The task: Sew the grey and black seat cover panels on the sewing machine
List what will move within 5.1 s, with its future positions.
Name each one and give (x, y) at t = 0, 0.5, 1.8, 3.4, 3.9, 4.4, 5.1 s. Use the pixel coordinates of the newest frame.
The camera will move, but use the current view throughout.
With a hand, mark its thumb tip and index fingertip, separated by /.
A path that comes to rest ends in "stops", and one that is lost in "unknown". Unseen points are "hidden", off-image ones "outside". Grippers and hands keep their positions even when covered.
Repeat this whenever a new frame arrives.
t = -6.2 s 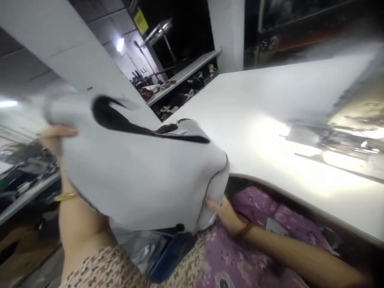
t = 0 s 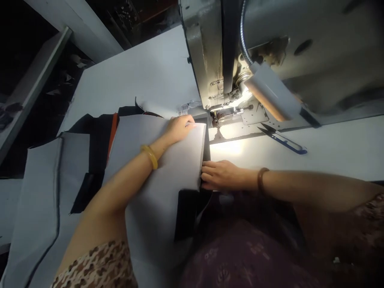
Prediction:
large grey and black seat cover with orange stripe: (69, 200) (81, 186) (90, 174) (93, 185) (85, 218) (81, 262) (115, 211)
grey and black panel with black tab: (157, 180) (163, 175) (159, 182) (169, 173) (167, 173) (171, 180) (179, 183)
left hand: (194, 125)/(193, 125) (196, 120)/(198, 118) (200, 122)/(200, 123) (207, 116)/(208, 116) (209, 170)/(215, 156) (208, 171)/(209, 156) (214, 174)/(216, 159)
right hand: (201, 186)/(204, 179) (208, 175)/(202, 174) (211, 174)/(207, 168) (225, 166)/(219, 163) (229, 225)/(231, 219) (175, 252)/(171, 255) (229, 213)/(230, 219)

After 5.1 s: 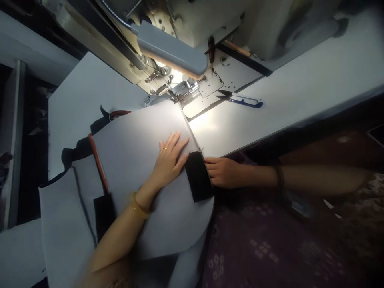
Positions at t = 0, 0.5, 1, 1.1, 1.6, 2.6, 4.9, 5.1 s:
large grey and black seat cover with orange stripe: (87, 212) (92, 198) (88, 214) (88, 213) (85, 206) (78, 180) (86, 215) (100, 202)
grey and black panel with black tab: (153, 172) (152, 172) (153, 170) (152, 173) (152, 174) (144, 150) (132, 141) (137, 136)
left hand: (186, 154)/(187, 140) (180, 160)/(185, 146) (183, 144)/(176, 153) (188, 145)/(179, 143) (192, 145)/(187, 132) (181, 121)/(178, 113) (218, 173)/(209, 182) (219, 176)/(209, 182)
right hand: (207, 183)/(212, 188) (209, 177)/(213, 180) (209, 175)/(213, 180) (210, 175)/(214, 180) (210, 172)/(216, 179) (199, 138)/(200, 146) unknown

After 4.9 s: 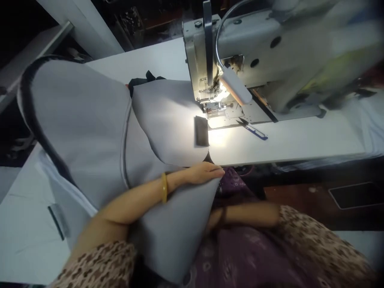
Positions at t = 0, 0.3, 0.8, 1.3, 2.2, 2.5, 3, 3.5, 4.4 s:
large grey and black seat cover with orange stripe: (114, 164) (120, 161) (125, 159) (133, 153) (133, 150) (133, 149) (135, 143) (138, 145) (141, 149)
grey and black panel with black tab: (171, 124) (170, 123) (167, 117) (166, 117) (165, 112) (164, 111) (165, 109) (165, 109) (168, 108)
left hand: (227, 171)/(214, 178) (225, 175)/(213, 179) (203, 126)/(206, 120) (203, 126)/(205, 123) (203, 119)/(204, 118) (204, 118)/(203, 117) (205, 118)/(202, 116) (203, 120)/(205, 123) (203, 138)/(205, 130)

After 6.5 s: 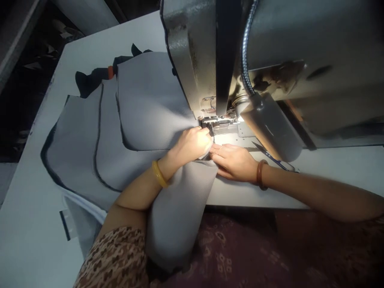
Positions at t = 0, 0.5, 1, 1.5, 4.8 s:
large grey and black seat cover with orange stripe: (114, 168) (112, 155) (120, 164) (124, 160) (81, 241)
grey and black panel with black tab: (156, 108) (156, 101) (167, 110) (160, 109) (41, 204)
left hand: (209, 138)/(204, 142) (205, 141)/(198, 142) (202, 161)/(201, 166) (198, 141)/(203, 142) outside/(87, 269)
right hand: (212, 166)/(215, 162) (211, 158)/(210, 156) unknown

